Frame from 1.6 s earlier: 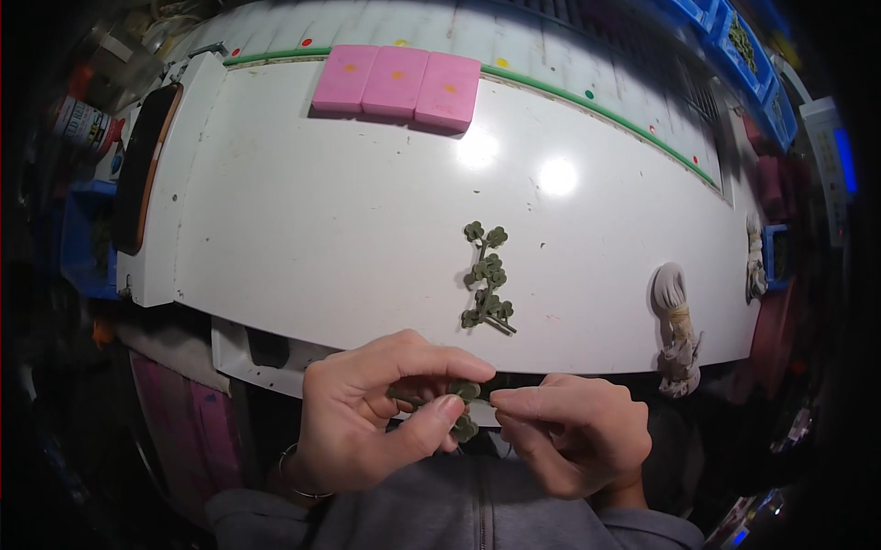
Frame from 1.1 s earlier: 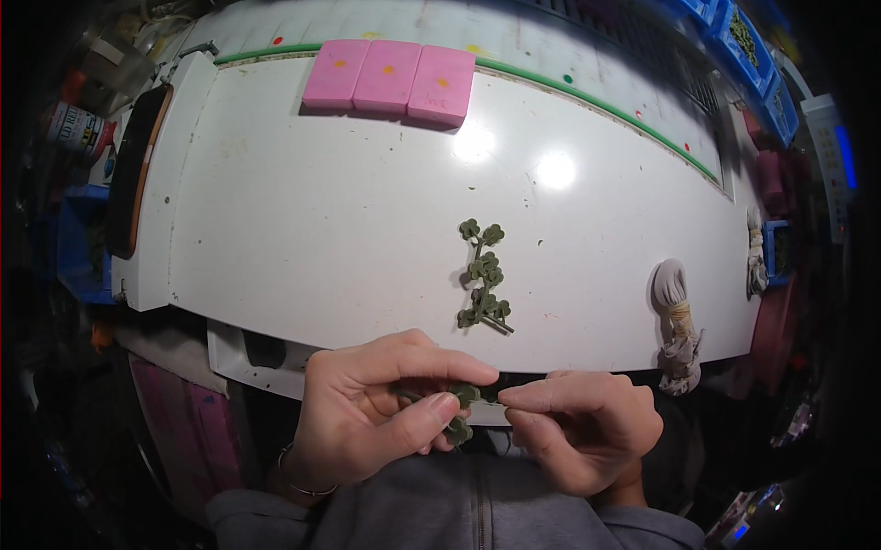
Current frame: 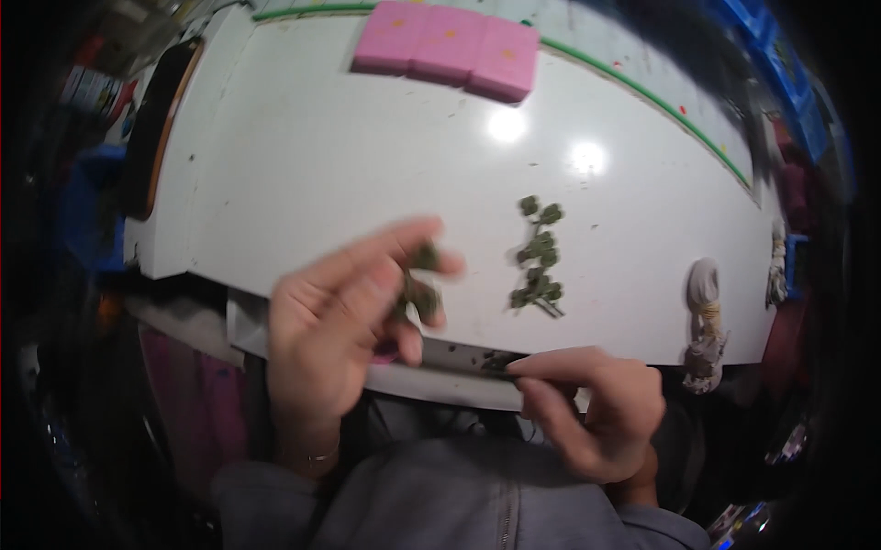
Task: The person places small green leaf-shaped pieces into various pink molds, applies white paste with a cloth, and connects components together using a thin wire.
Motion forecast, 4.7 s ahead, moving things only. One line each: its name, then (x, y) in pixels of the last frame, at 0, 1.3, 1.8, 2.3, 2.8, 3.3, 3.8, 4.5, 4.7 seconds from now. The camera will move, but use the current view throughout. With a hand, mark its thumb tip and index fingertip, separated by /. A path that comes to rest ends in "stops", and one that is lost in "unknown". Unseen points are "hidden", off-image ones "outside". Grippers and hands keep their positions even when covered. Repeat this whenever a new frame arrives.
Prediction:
green flower sprig: (417, 285) hidden hidden hidden hidden hidden (424, 241) (480, 272) (471, 269)
green flower sprig: (537, 265) (537, 265) (537, 265) (537, 265) (537, 265) (537, 265) (537, 265) (499, 314) (441, 297)
left hand: (383, 257)/(421, 223) (501, 298)/(504, 211) (534, 266)/(540, 237) (478, 231)/(473, 221) (458, 232)/(464, 209) (440, 246)/(451, 220) (445, 269)/(433, 242) (452, 236)/(499, 251) (430, 226)/(493, 241)
right hand: (523, 378)/(525, 362) (493, 314)/(531, 291) (567, 277)/(582, 255) (591, 302)/(599, 287) (579, 298)/(561, 297) (540, 365)/(519, 379) (571, 367)/(573, 353) (544, 348)/(569, 328) (586, 298)/(608, 275)

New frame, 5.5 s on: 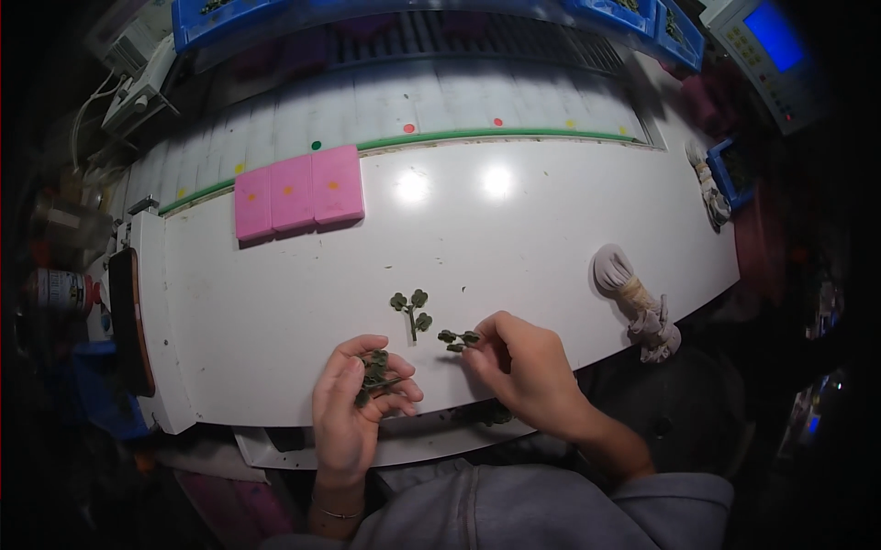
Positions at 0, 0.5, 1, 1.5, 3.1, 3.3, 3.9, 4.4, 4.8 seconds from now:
green flower sprig: (373, 371) (351, 367) (356, 362) (111, 380) hidden hidden hidden hidden hidden
green flower sprig: (376, 384) (354, 375) (366, 358) (117, 378) hidden hidden hidden hidden hidden
green flower sprig: (460, 340) (354, 367) (356, 359) (114, 376) hidden hidden hidden hidden hidden
green flower sprig: (412, 309) (419, 298) (363, 348) (114, 374) hidden hidden hidden hidden hidden
large pink mold: hidden hidden hidden hidden hidden hidden (349, 64) (430, 161) (433, 163)
large pink mold: hidden hidden hidden hidden hidden hidden (390, 63) (494, 165) (489, 163)
large pink mold: hidden hidden hidden hidden hidden hidden (442, 65) (540, 163) (537, 159)
left hand: (347, 357)/(381, 341) (312, 342)/(357, 326) (308, 329)/(365, 316) (64, 381)/(98, 377) (311, 61)/(294, 40) (314, 62)/(298, 34) (413, 109)/(370, 73) (511, 225)/(484, 135) (369, 215)/(335, 165)
right hand: (472, 354)/(483, 341) (417, 337)/(444, 329) (425, 370)/(428, 362) (455, 376)/(451, 368) (418, 55)/(423, 35) (398, 52)/(407, 29) (436, 110)/(439, 51) (531, 221)/(527, 136) (521, 207)/(508, 128)

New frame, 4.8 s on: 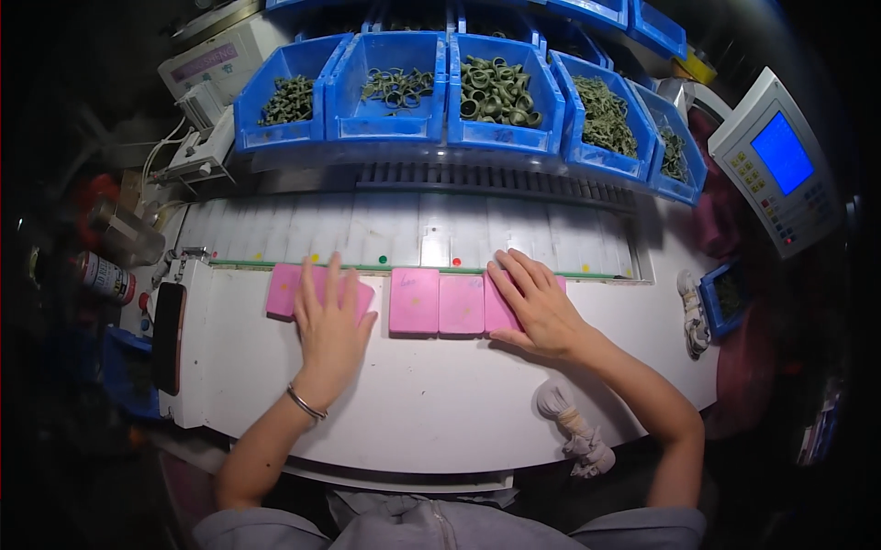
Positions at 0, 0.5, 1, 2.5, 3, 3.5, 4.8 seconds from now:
small pink mold: (352, 298) (428, 416) (440, 406) (429, 454) (459, 468) (458, 456) (502, 434)
green leafy branch piece: hidden hidden (431, 371) (509, 423) (464, 433) (455, 425) hidden
left hand: (371, 317)/(352, 275) (432, 376)/(452, 357) (408, 352)/(463, 368) (422, 374)/(481, 411) (482, 448)/(482, 423) (469, 433)/(472, 418) (500, 381)/(508, 381)
right hand: (489, 336)/(492, 268) (434, 420)/(425, 362) (437, 484)/(439, 466) (539, 417)/(538, 408) (486, 440)/(499, 426) (482, 434)/(492, 421) (656, 135)/(644, 127)

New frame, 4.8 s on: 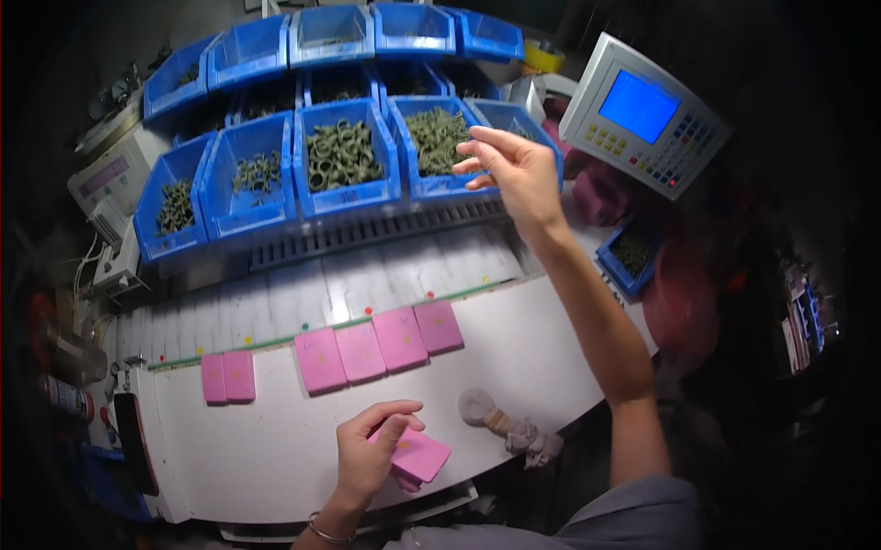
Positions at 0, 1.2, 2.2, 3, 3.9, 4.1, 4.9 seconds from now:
small pink mold: (416, 455) (408, 442) (412, 447) (389, 419) (387, 432) (380, 423) (353, 434)
tied white cloth pouch: (509, 428) (480, 419) (453, 429) (433, 453) (481, 430) stops
left hand: (402, 411)/(417, 409) (371, 399)/(409, 392) (363, 389)/(419, 388) (355, 387)/(370, 359) (354, 422)/(384, 379) (346, 405)/(386, 385) (316, 421)/(354, 418)
right hand: (483, 150)/(472, 145) (488, 439)/(464, 394) (442, 446)/(423, 416) (453, 469)/(413, 441) (400, 432)/(400, 410) (396, 432)/(402, 415) (371, 426)/(368, 402)

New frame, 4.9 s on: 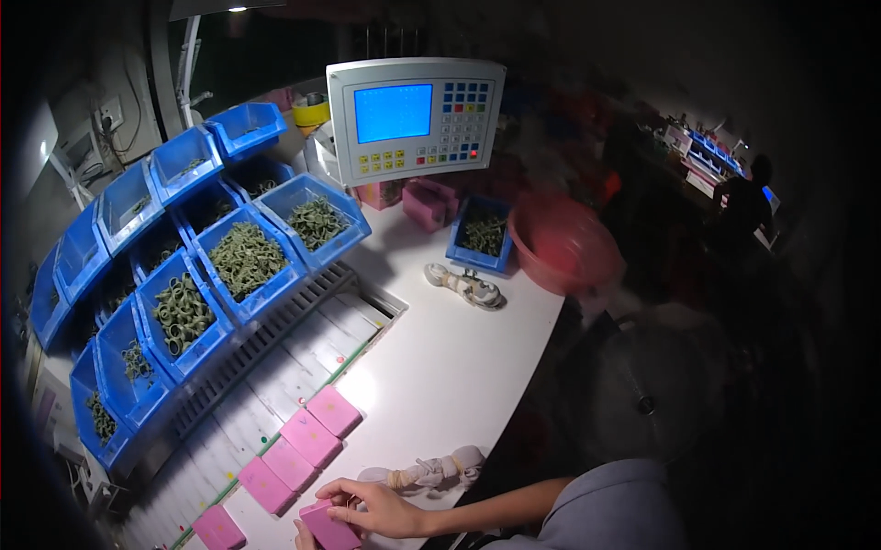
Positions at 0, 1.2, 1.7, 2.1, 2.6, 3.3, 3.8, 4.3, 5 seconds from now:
small pink mold: (330, 525) (146, 529) (136, 509) (135, 505) hidden hidden hidden hidden hidden
small pink mold: (223, 529) (223, 529) (223, 529) (223, 529) (235, 528) (315, 528) (317, 530) (335, 543) outside
green leafy branch piece: hidden hidden hidden hidden hidden hidden (312, 509) (341, 524) (359, 521)
left hand: (298, 530)/(328, 511) (149, 531)/(151, 526) (145, 513)/(135, 517) (145, 506)/(135, 511) (268, 520)/(239, 502) (303, 517)/(350, 510) (283, 511)/(334, 493) (307, 513)/(361, 515) (286, 521)/(360, 516)
right hand: (334, 514)/(321, 496) (363, 507)/(348, 510) (369, 501)/(355, 507) (365, 500)/(354, 507) (370, 509)/(352, 509) (354, 539)/(314, 499) outside (343, 499)/(335, 500) (361, 501)/(361, 503)

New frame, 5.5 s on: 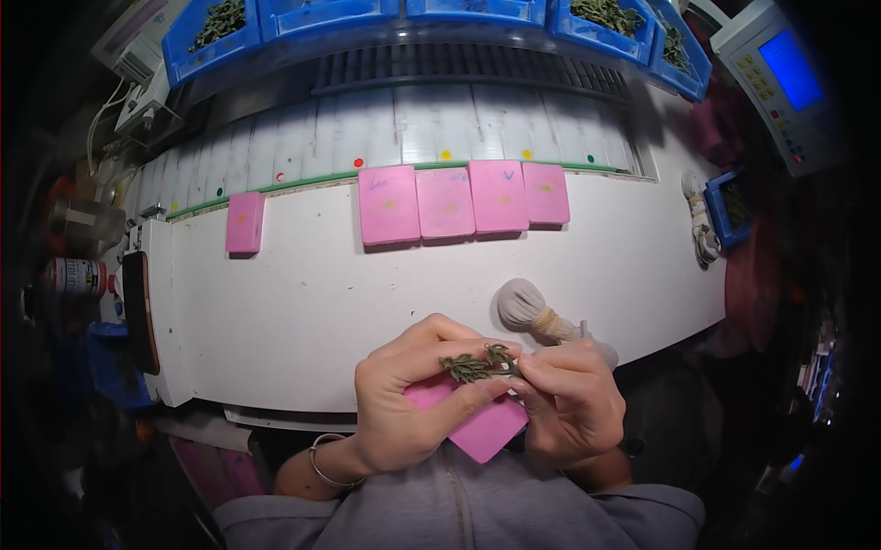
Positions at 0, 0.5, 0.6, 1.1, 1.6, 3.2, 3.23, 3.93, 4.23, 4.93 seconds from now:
small pink mold: (475, 418) (462, 412) (450, 402) (422, 377) (391, 330) (461, 333) (460, 333) (459, 311) (460, 323) (430, 307)
tied white cloth pouch: (553, 324) (553, 324) (553, 324) (553, 324) (553, 324) (509, 318) (508, 318) (494, 359) (499, 360) (558, 363)
green leafy branch piece: (479, 364) (467, 367) (455, 361) (449, 303) hidden hidden hidden hidden hidden hidden
left hand: (496, 386)/(504, 348) (478, 380)/(489, 358) (464, 373)/(476, 353) (441, 335)/(441, 330) (329, 256)/(407, 270) (435, 250)/(488, 264) (435, 251)/(489, 266) (443, 277)/(456, 222) (449, 286)/(457, 228) (419, 300)/(450, 260)
right hand: (498, 380)/(523, 362) (493, 382)/(507, 369) (486, 374)/(491, 365) (468, 309)/(473, 295) (439, 319)/(429, 290) (517, 346)/(487, 303) (516, 346)/(486, 303) (510, 385)/(471, 344) (513, 379)/(472, 340) (436, 325)/(440, 291)

